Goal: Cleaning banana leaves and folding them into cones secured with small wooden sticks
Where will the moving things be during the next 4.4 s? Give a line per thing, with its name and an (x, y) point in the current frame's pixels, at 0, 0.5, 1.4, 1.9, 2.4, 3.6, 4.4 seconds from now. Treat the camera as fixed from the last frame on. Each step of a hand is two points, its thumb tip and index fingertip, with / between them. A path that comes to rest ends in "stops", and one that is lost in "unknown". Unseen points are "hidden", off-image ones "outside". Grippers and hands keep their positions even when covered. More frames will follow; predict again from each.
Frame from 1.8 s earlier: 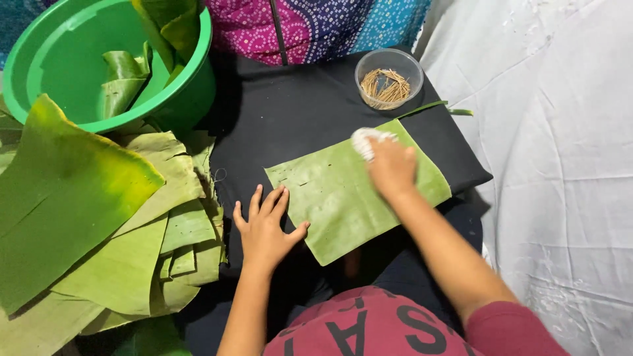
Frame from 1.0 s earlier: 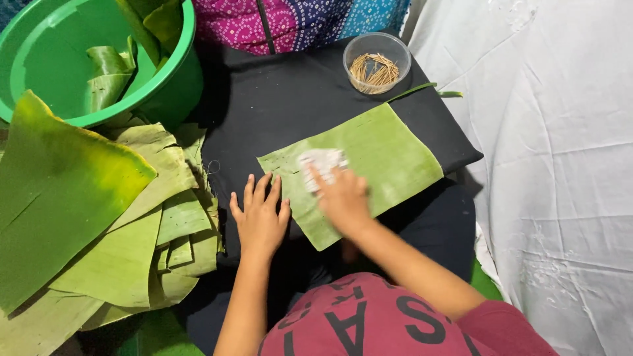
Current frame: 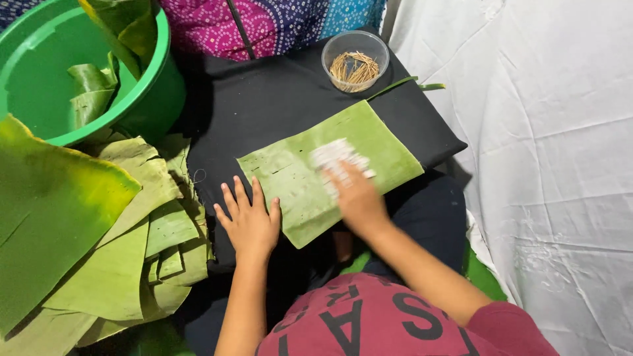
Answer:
rectangular banana leaf piece: (328, 172) (328, 173) (315, 208) (296, 165) (322, 172) (322, 171) (326, 166)
white checkered cloth: (340, 164) (345, 166) (392, 132) (381, 125) (261, 172) (299, 179) (292, 193)
left hand: (276, 201)/(255, 182) (277, 202)/(256, 183) (247, 253)/(246, 237) (238, 179)/(197, 152) (269, 209)/(250, 187) (268, 213)/(261, 191) (272, 210)/(265, 187)
right hand: (340, 188)/(327, 171) (340, 192)/(329, 179) (399, 194)/(389, 187) (384, 146)/(383, 122) (273, 190)/(261, 170) (299, 200)/(284, 187) (285, 223)/(272, 201)

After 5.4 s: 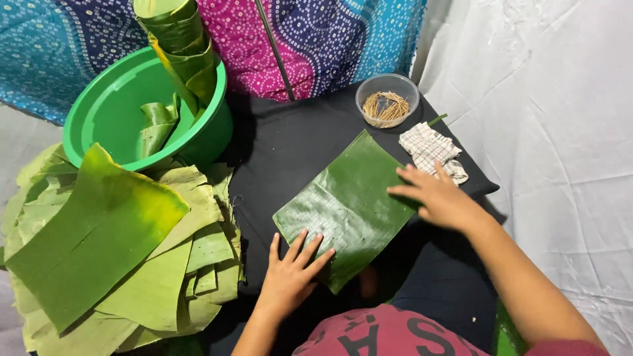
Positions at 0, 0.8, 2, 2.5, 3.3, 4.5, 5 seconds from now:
rectangular banana leaf piece: (348, 208) (332, 166) (307, 203) (307, 214) (321, 264) (321, 255) (310, 203)
left hand: (311, 283)/(331, 247) (223, 221)/(162, 214) (331, 270)/(277, 238) (286, 281)/(269, 234) (288, 294)/(282, 250) (312, 287)/(303, 245) (325, 280)/(300, 229)
right hand: (430, 210)/(392, 189) (416, 155)/(405, 153) (317, 234)/(314, 227) (314, 239)/(303, 227) (330, 271)/(316, 269) (342, 258)/(343, 263) (346, 230)/(332, 191)

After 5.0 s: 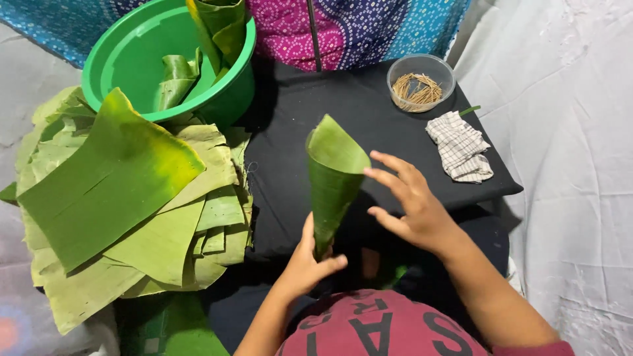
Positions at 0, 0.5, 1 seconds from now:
rectangular banana leaf piece: (334, 183) (361, 173) (375, 173)
left hand: (343, 261)/(321, 207) (349, 228)/(301, 190) (391, 216)/(402, 205)
right hand: (373, 213)/(366, 172) (358, 215)/(359, 196) (393, 214)/(398, 185)

